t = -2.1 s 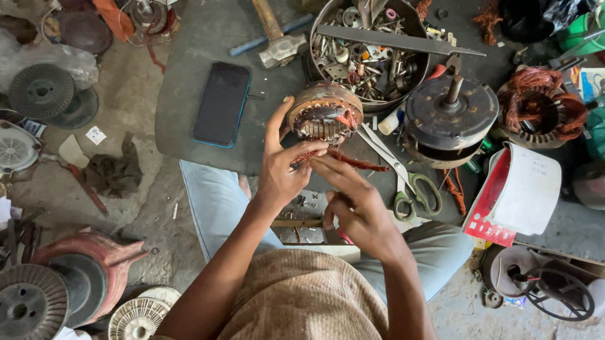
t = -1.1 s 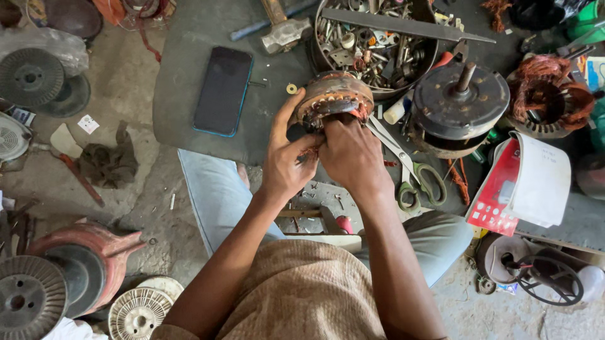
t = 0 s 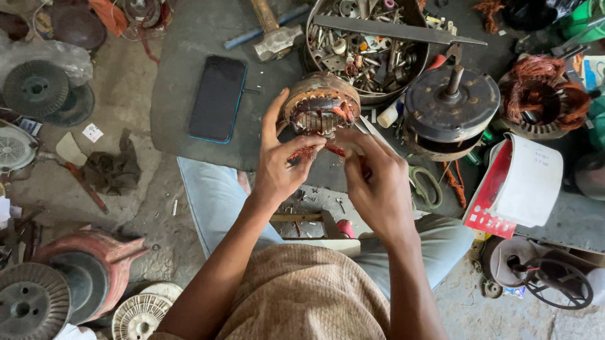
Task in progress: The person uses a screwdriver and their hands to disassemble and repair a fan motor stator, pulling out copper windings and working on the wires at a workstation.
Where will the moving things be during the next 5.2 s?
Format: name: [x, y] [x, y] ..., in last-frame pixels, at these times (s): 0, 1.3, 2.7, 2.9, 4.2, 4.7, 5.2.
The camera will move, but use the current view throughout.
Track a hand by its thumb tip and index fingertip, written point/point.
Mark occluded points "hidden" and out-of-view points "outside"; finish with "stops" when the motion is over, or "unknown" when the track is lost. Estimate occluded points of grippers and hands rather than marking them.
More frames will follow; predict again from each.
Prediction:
round rusty motor stator: [321, 106] [327, 111] [309, 99] [332, 104] [321, 103] [319, 104] [327, 111]
bundle of copper winding wire: [320, 148] [311, 157] [294, 135] [314, 139] [319, 144] [314, 145] [318, 148]
left hand: [318, 149]/[323, 140] [316, 152]/[320, 143] [290, 131]/[286, 128] [310, 137]/[305, 131] [319, 140]/[311, 126] [299, 137]/[293, 129] [307, 141]/[301, 133]
right hand: [354, 160]/[344, 139] [337, 172]/[317, 139] [340, 194]/[340, 190] [364, 193]/[359, 181] [349, 122]/[349, 94] outside outside

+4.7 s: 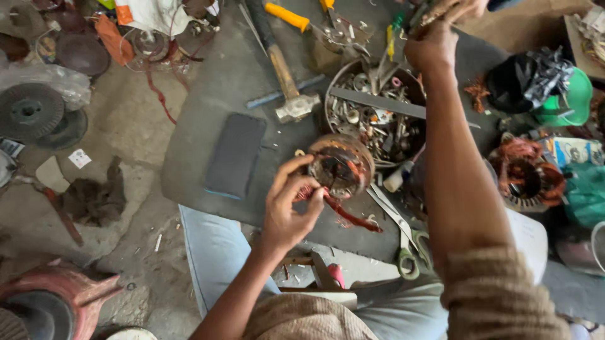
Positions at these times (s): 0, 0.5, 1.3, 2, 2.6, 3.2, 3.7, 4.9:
round rusty motor stator: [340, 166] [347, 174] [354, 178] [362, 182] [357, 176] [356, 173] [352, 170] [349, 169]
yellow screwdriver: [390, 40] [397, 39] [454, 252] [400, 226] [389, 229] [374, 218] [364, 219] [382, 226]
bundle of copper winding wire: [333, 203] [337, 207] [344, 214] [349, 222] [342, 214] [339, 208] [338, 209] [333, 210]
left hand: [319, 194]/[314, 186] [326, 198]/[321, 191] [335, 212]/[340, 202] [346, 216]/[354, 206] [334, 210]/[350, 201] [343, 206]/[344, 196] [332, 205]/[342, 183] [333, 203]/[332, 197]
right hand: [415, 40]/[418, 36] [388, 51]/[414, 48] [453, 225]/[440, 214] [379, 221]/[379, 209] [368, 225]/[377, 218] [360, 213]/[359, 213] [358, 218]/[347, 213] [361, 217]/[363, 215]

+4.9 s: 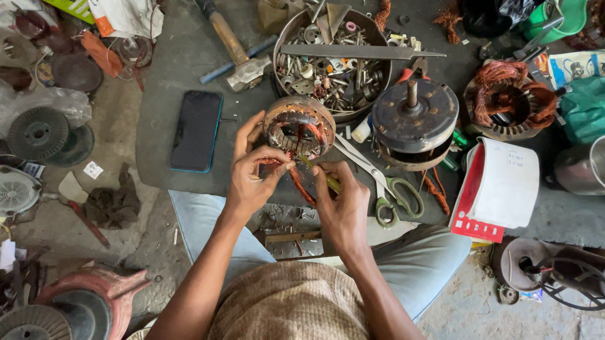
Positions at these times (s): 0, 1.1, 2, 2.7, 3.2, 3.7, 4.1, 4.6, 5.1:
yellow screwdriver: [321, 174] [303, 178] [322, 173] [319, 172] [316, 173] [306, 169] [311, 165] [327, 172] [308, 171]
left hand: [291, 166]/[287, 159] [293, 166]/[290, 145] [292, 167]/[290, 157] [290, 166]/[287, 157] [289, 165]/[287, 156] [289, 164]/[287, 155] [291, 162]/[278, 140] [289, 164]/[286, 148] [289, 162]/[269, 129]
right hand: [316, 173]/[321, 171] [306, 185]/[308, 176] [319, 172]/[322, 168] [317, 173]/[321, 168] [311, 171]/[314, 164] [312, 176]/[311, 168] [312, 168]/[315, 160] [325, 175]/[324, 166] [312, 173]/[312, 163]

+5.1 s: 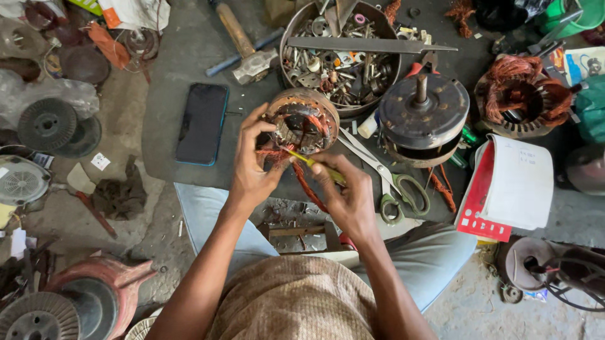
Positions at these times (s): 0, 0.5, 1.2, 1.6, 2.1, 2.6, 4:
yellow screwdriver: [314, 165] [331, 168] [323, 167] [313, 165] [326, 163] [334, 170] [314, 158]
left hand: [294, 156]/[274, 122] [297, 160]/[295, 144] [298, 161]/[295, 146] [297, 158]/[291, 132] [300, 159]/[293, 130] [297, 160]/[295, 134] [296, 154]/[291, 124]
right hand: [317, 167]/[317, 158] [329, 167]/[333, 162] [317, 166]/[321, 159] [323, 170]/[318, 164] [327, 163]/[330, 156] [327, 174]/[327, 167] [330, 168]/[321, 159]

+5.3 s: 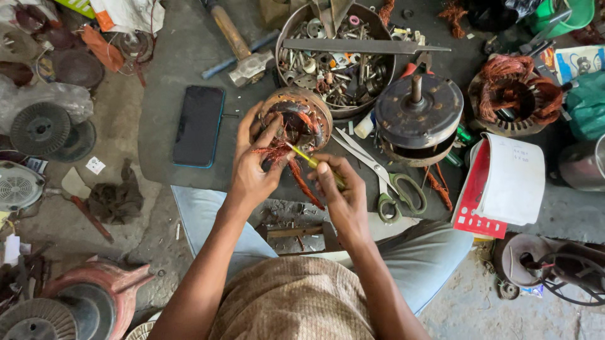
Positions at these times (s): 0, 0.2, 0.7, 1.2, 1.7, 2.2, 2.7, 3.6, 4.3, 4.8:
yellow screwdriver: [314, 163] [322, 164] [326, 167] [306, 171] [300, 167] [312, 164] [312, 159] [311, 162] [306, 154] [312, 161]
left hand: [289, 156]/[282, 117] [290, 156]/[282, 117] [290, 156]/[280, 118] [290, 154]/[279, 116] [283, 161]/[279, 116] [289, 159]/[287, 141] [289, 158]/[289, 140] [290, 157]/[288, 140] [290, 153]/[279, 130] [289, 154]/[280, 127]
right hand: [320, 169]/[313, 162] [327, 162]/[324, 159] [329, 165]/[331, 162] [313, 173]/[307, 167] [304, 165]/[303, 157] [308, 163]/[312, 157] [315, 158]/[317, 157] [305, 160]/[312, 157] [322, 156]/[313, 161] [305, 157]/[310, 151]

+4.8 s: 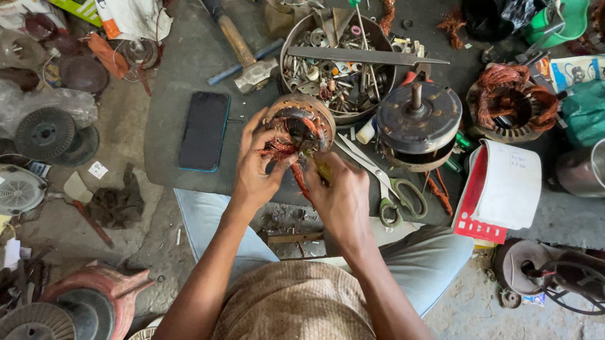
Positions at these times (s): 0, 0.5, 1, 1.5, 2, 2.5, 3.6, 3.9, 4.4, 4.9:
round rusty motor stator: [300, 126] [299, 128] [299, 126] [299, 127] [299, 126] [301, 127] [301, 127] [303, 128] [290, 117] [290, 117]
yellow screwdriver: [319, 166] [323, 166] [321, 167] [307, 167] [314, 169] [311, 159] [322, 177] [335, 179] [345, 154] [345, 159]
bundle of copper winding wire: [288, 157] [287, 158] [286, 156] [282, 153] [283, 153] [284, 153] [284, 159] [281, 161] [260, 192] [271, 198]
left hand: [294, 159]/[287, 133] [294, 160]/[287, 135] [294, 157]/[286, 137] [291, 157]/[287, 139] [291, 157]/[287, 143] [294, 155]/[288, 141] [296, 160]/[296, 142] [290, 159]/[289, 145] [269, 191]/[248, 156] [286, 201]/[285, 183]
right hand: [311, 162]/[317, 156] [317, 162]/[321, 154] [312, 167]/[317, 159] [307, 171]/[309, 167] [313, 164]/[315, 169] [312, 163]/[314, 154] [320, 184]/[319, 171] [332, 179]/[335, 169] [344, 174]/[344, 166] [308, 218]/[307, 208]

